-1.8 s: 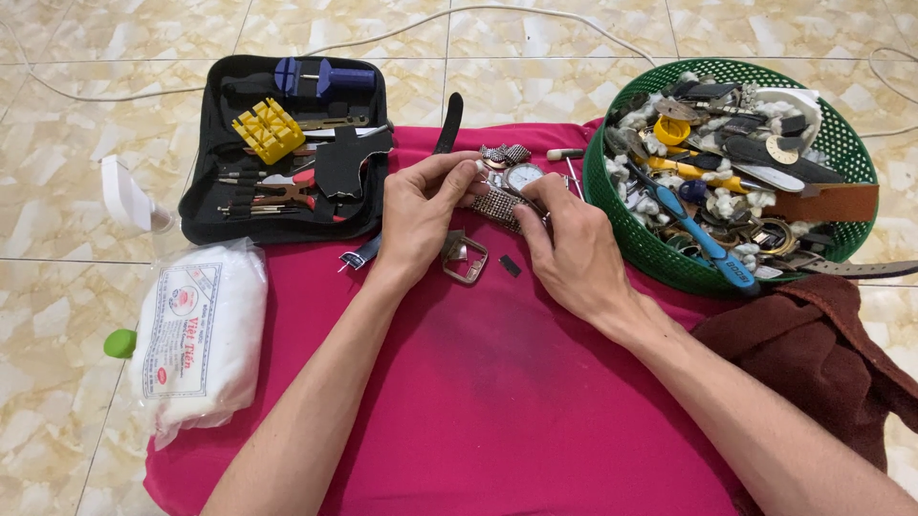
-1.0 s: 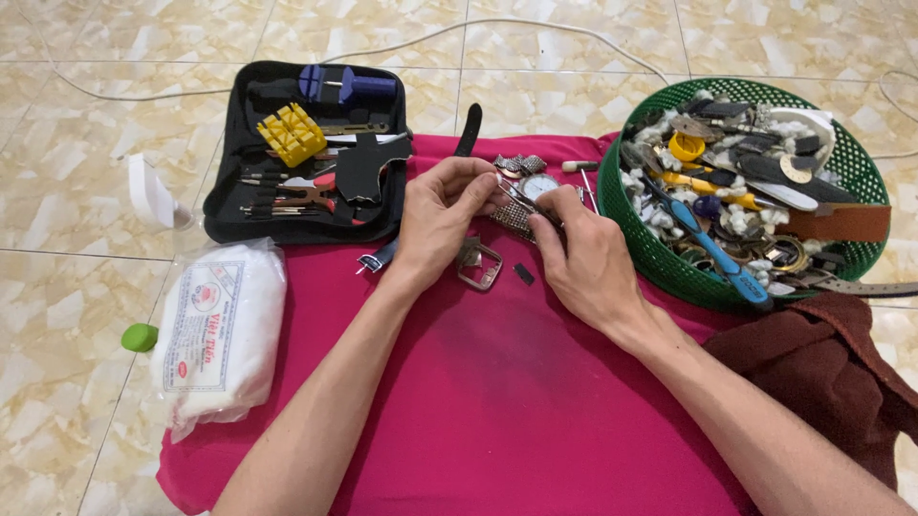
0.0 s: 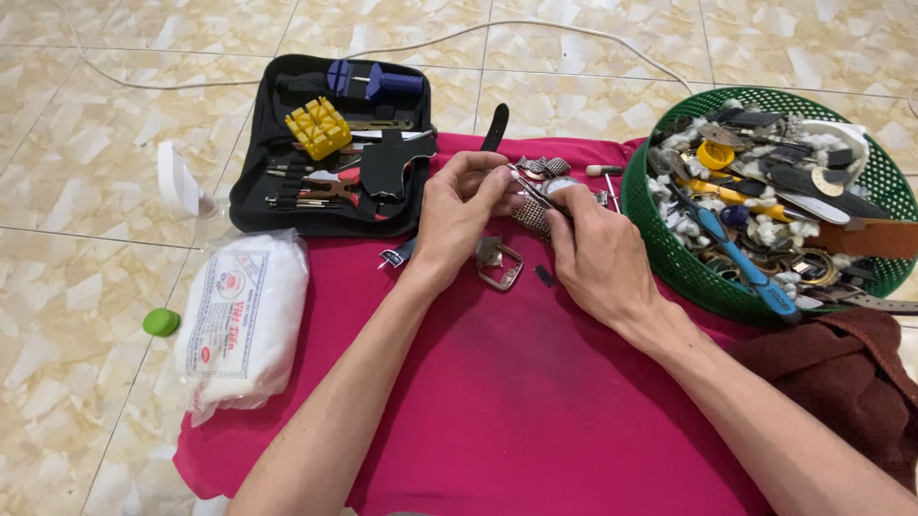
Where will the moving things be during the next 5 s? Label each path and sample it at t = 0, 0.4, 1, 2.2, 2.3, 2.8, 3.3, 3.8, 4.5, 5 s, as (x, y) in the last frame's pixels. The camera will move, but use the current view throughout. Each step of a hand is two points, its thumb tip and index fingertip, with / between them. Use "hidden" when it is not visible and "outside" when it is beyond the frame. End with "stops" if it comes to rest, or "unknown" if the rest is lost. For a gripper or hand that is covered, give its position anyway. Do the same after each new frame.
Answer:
metal tweezers with cotton tip: (539, 196) (440, 187) (295, 187) (255, 191) (251, 193) (249, 198) stops
clear spray bottle with white trigger: (184, 183) (184, 183) (184, 183) (187, 204) (181, 207) (164, 211) (178, 187) stops
left hand: (507, 170)/(509, 160) (411, 194)/(418, 188) (227, 200)/(222, 192) (245, 208)/(170, 201) (239, 208)/(163, 204) (217, 215)/(114, 197) (229, 204)/(134, 143) (242, 204)/(154, 142) (238, 209)/(159, 147) (237, 211)/(162, 151)
right hand: (553, 214)/(551, 204) (456, 207)/(455, 197) (313, 207)/(318, 199) (270, 199)/(275, 199) (269, 203)/(275, 202) stops

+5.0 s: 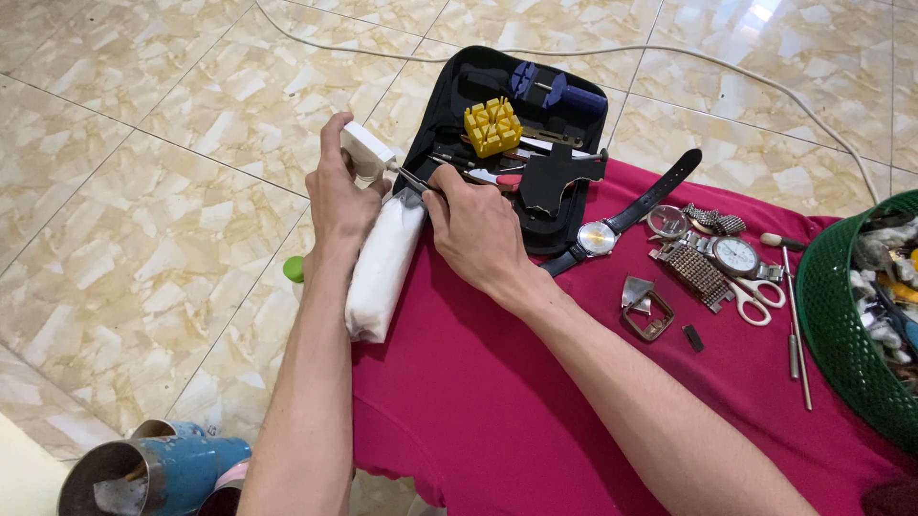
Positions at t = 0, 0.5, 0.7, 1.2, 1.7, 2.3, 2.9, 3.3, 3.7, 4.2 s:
metal tweezers with cotton tip: (415, 179) (423, 176) (426, 176) (429, 179) (509, 192) (602, 220) (767, 297) (756, 296) (754, 293) (734, 290)
clear spray bottle with white trigger: (366, 158) (356, 156) (354, 154) (363, 158) (370, 171) (444, 195) stops
left hand: (389, 184)/(347, 115) (391, 177)/(327, 122) (390, 175)/(323, 120) (397, 179)/(338, 125) (380, 180)/(366, 142) (485, 152)/(484, 132) (681, 266)/(685, 260) (695, 253)/(716, 247) (683, 246)/(697, 244) (627, 346)/(649, 288)
right hand: (432, 192)/(431, 192) (440, 191)/(437, 189) (443, 192)/(440, 190) (446, 191)/(443, 190) (523, 207)/(522, 206) (615, 241)/(613, 239) (775, 317)/(774, 312) (764, 312)/(762, 306) (750, 318)/(740, 303) (748, 312)/(738, 295)

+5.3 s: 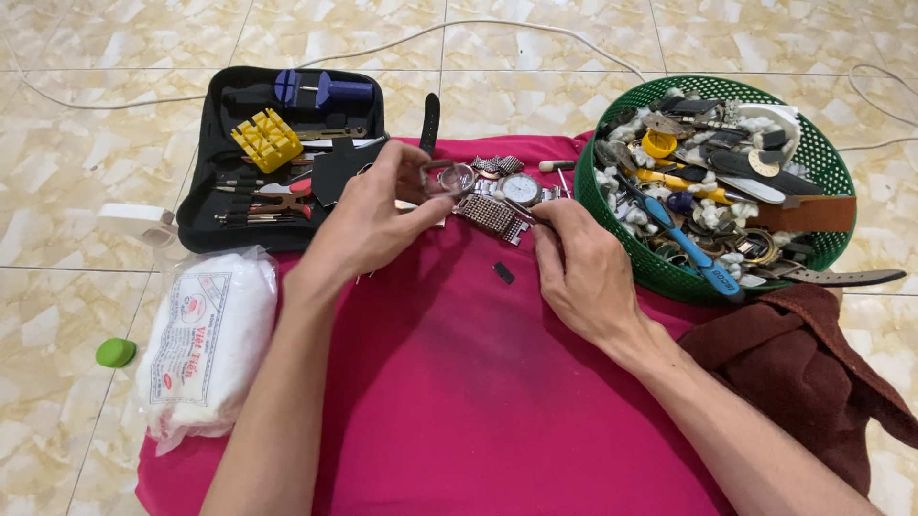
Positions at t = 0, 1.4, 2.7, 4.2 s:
metal tweezers with cotton tip: (526, 214) (523, 206) (505, 245) (515, 237)
rectangular metal watch case: (442, 181) (491, 211) (491, 225) (498, 229)
left hand: (448, 212)/(430, 168) (494, 233)/(501, 198) (498, 256)/(495, 208) (510, 268)/(511, 216)
right hand: (540, 228)/(528, 214) (545, 226)/(537, 214) (518, 256)/(519, 247) (519, 246)/(518, 235)

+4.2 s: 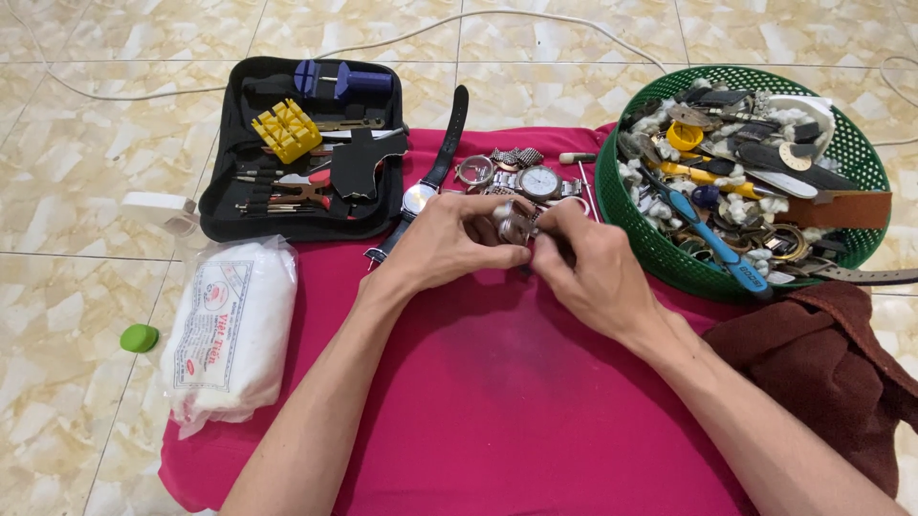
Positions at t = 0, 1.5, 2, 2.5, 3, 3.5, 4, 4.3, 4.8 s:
metal tweezers with cotton tip: (535, 229) (546, 211) (545, 206) (544, 205) (546, 204) (534, 214) stops
left hand: (530, 261)/(530, 208) (513, 221)/(514, 214) (516, 230)/(515, 210) (522, 229)/(518, 215) (519, 228)/(518, 213) (514, 228)/(516, 212) (513, 224)/(514, 207) (516, 227)/(513, 209) (512, 191)/(518, 206)
right hand: (539, 239)/(539, 228) (553, 221)/(552, 212) (556, 220)/(555, 210) (555, 219)/(552, 207) (560, 219)/(557, 207) (547, 228)/(542, 218) (544, 229)/(537, 218) (546, 226)/(538, 215) (537, 228)/(532, 213)

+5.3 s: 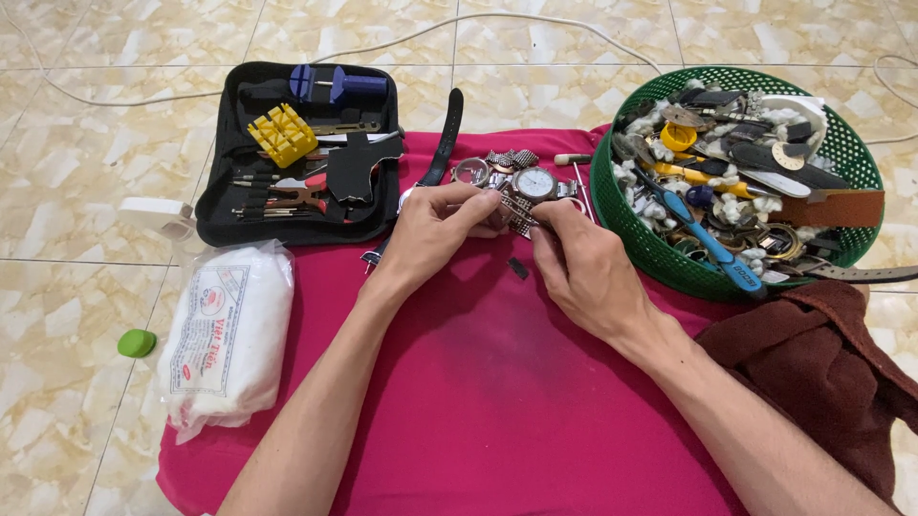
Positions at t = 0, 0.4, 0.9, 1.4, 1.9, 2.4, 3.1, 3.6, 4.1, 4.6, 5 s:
left hand: (499, 196)/(508, 206) (499, 210)/(507, 206) (497, 215)/(504, 211) (493, 199)/(502, 206) (504, 212)/(503, 207) (506, 217)/(503, 205) (501, 213)/(497, 207) (503, 221)/(501, 208) (503, 218)/(502, 205) (498, 214)/(495, 203) (496, 212)/(494, 202)
right hand: (535, 231)/(528, 216) (540, 228)/(537, 217) (543, 224)/(540, 214) (549, 220)/(546, 211) (544, 224)/(539, 215) (532, 236)/(526, 222) (544, 224)/(541, 213) (546, 224)/(541, 214) (551, 220)/(546, 211) (544, 226)/(540, 214) (542, 226)/(537, 214)

